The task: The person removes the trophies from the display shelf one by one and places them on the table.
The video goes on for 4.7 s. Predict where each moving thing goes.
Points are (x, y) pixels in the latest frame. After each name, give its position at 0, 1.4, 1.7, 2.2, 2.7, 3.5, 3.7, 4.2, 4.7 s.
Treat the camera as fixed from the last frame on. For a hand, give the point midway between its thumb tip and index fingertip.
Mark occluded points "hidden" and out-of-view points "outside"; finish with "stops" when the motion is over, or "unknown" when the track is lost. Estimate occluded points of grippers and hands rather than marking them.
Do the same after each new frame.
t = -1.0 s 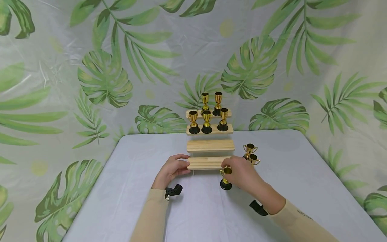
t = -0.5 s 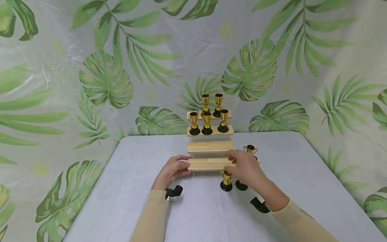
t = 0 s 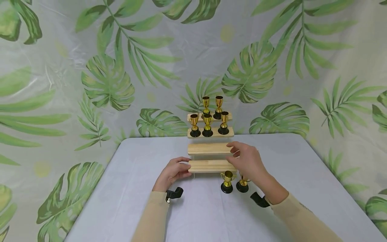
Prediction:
right hand: (228, 151) (229, 116) (228, 114) (226, 113) (225, 115) (224, 115) (224, 116) (227, 117) (230, 117)

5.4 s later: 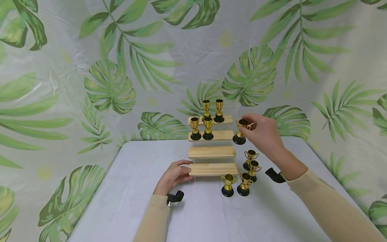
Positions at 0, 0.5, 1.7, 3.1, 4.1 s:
small gold trophy with black base: (241, 132) (251, 142) (268, 174) (268, 183) (265, 185)
right hand: (242, 124) (252, 135) (269, 165) (268, 175) (272, 167)

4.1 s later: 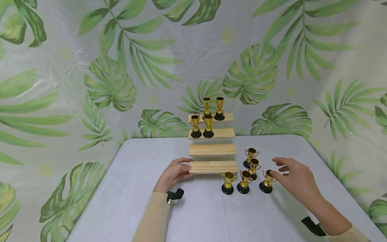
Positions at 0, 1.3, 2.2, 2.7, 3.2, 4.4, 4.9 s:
small yellow-gold trophy with black base: (208, 126) (208, 126) (208, 126) (208, 126) (208, 126) (215, 126) (223, 126)
right hand: (273, 165) (251, 141) (228, 124) (219, 120) (212, 117) (214, 118) (223, 118)

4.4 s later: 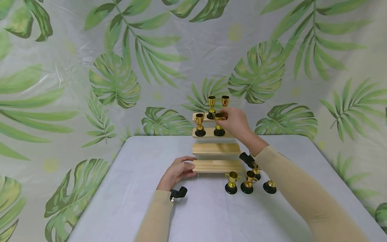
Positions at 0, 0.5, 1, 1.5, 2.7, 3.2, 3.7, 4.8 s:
small yellow-gold trophy with black base: (220, 125) (229, 125) (243, 125) (258, 128) (279, 148) (281, 162) (281, 169) (281, 171)
right hand: (219, 117) (229, 117) (243, 117) (258, 121) (279, 141) (281, 155) (281, 163) (282, 164)

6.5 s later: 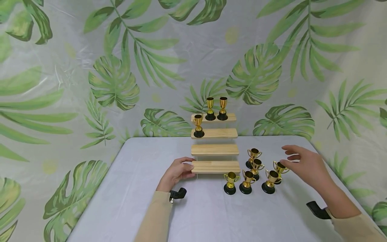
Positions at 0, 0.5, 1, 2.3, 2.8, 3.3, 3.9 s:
right hand: (282, 154) (268, 143) (254, 124) (207, 111) (201, 116) (199, 119) (200, 121)

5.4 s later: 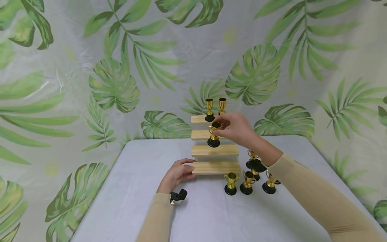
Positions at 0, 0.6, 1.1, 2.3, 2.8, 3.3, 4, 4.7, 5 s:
small gold trophy with black base: (215, 134) (227, 151) (237, 168) (252, 196) (253, 199) stops
right hand: (215, 128) (228, 144) (238, 162) (253, 189) (253, 193) (252, 193) (254, 190) (255, 173) (252, 165)

